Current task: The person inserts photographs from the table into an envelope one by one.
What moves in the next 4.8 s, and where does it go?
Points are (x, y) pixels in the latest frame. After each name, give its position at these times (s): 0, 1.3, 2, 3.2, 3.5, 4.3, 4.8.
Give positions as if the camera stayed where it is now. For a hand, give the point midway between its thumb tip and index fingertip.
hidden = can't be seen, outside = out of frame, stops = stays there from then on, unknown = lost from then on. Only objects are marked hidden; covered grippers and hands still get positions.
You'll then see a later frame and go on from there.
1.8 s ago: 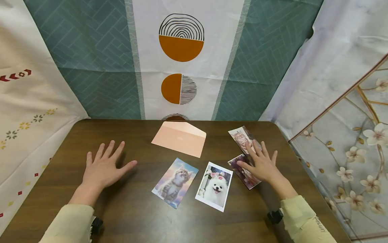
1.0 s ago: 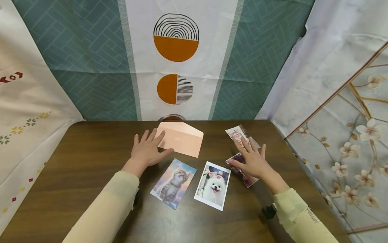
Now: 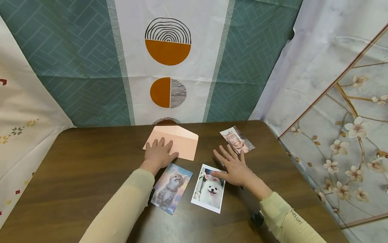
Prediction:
peach envelope: (173, 142) (150, 146) hidden (135, 155) stops
kitten photo: (172, 188) (172, 188) (169, 187) (179, 174) stops
left hand: (172, 147) (146, 153) unknown
right hand: (212, 162) (188, 168) (178, 175) (184, 160) (189, 151) stops

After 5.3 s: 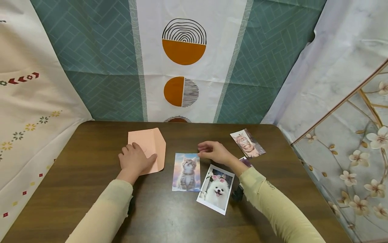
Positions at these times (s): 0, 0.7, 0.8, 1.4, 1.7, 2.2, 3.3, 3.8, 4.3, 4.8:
peach envelope: (147, 150) (146, 150) (146, 150) (145, 151) (145, 150) (145, 147) (148, 142) (151, 140) (152, 138) (154, 137)
left hand: (141, 150) (140, 152) (140, 152) (140, 151) (138, 148) (138, 144) (142, 141) (147, 139) (149, 139) (151, 138)

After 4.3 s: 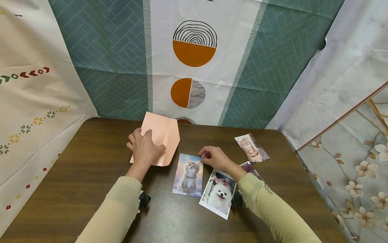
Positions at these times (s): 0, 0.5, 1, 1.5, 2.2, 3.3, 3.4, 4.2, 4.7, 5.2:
peach envelope: (158, 138) (160, 137) (160, 137) (163, 138) (165, 136) (172, 137) (172, 138) (174, 137) stops
kitten photo: (189, 175) (189, 167) (192, 146) (188, 143) (185, 138) stops
left hand: (154, 139) (157, 138) (157, 139) (161, 140) (165, 138) (170, 137) (170, 137) (172, 137) stops
right hand: (198, 159) (199, 149) (206, 130) (197, 124) (190, 120) (183, 122) (183, 122) (185, 123) stops

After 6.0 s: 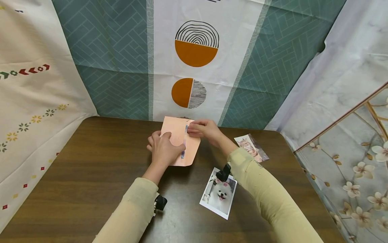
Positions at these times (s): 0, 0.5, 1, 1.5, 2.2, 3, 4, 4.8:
white dog photo: (218, 194) (218, 194) (218, 194) (218, 194) (218, 194) (216, 189) (214, 186) (214, 187)
right hand: (188, 125) (195, 125) (215, 138) (227, 155) (230, 173) (223, 174) (221, 165) (222, 172)

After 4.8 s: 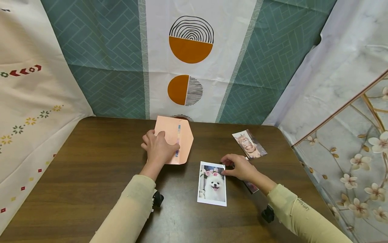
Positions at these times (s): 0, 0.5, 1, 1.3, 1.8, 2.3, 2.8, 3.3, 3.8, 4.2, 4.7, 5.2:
peach envelope: (172, 139) (173, 139) (173, 139) (174, 140) (173, 139) (174, 138) (174, 137) (176, 136) (177, 137) (180, 137) (181, 138) (183, 138)
kitten photo: (179, 140) (179, 139) (180, 140) (181, 140) (181, 140) (181, 152) (181, 152) hidden hidden hidden hidden hidden
white dog photo: (212, 184) (216, 186) (216, 179) (213, 160) (202, 147) (199, 145) (200, 143) (196, 139) (193, 141) (192, 140) stops
left hand: (169, 140) (170, 141) (170, 141) (171, 141) (172, 140) (174, 139) (174, 139) (176, 139) (176, 139) (179, 138) stops
right hand: (220, 168) (220, 170) (220, 159) (220, 144) (208, 130) (202, 129) (204, 127) (200, 125) (196, 127) (193, 127) (190, 127) (190, 126)

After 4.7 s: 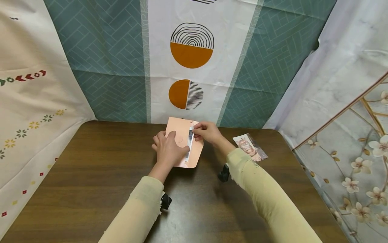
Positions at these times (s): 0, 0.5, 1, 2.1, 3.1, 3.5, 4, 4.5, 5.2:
dark purple photo of a robed figure: (249, 181) (249, 181) (249, 181) (249, 181) (249, 181) (253, 177) (253, 178) (251, 178) (235, 163)
right hand: (191, 130) (191, 129) (193, 129) (230, 138) (243, 156) (247, 160) (249, 165) (250, 167) (238, 149)

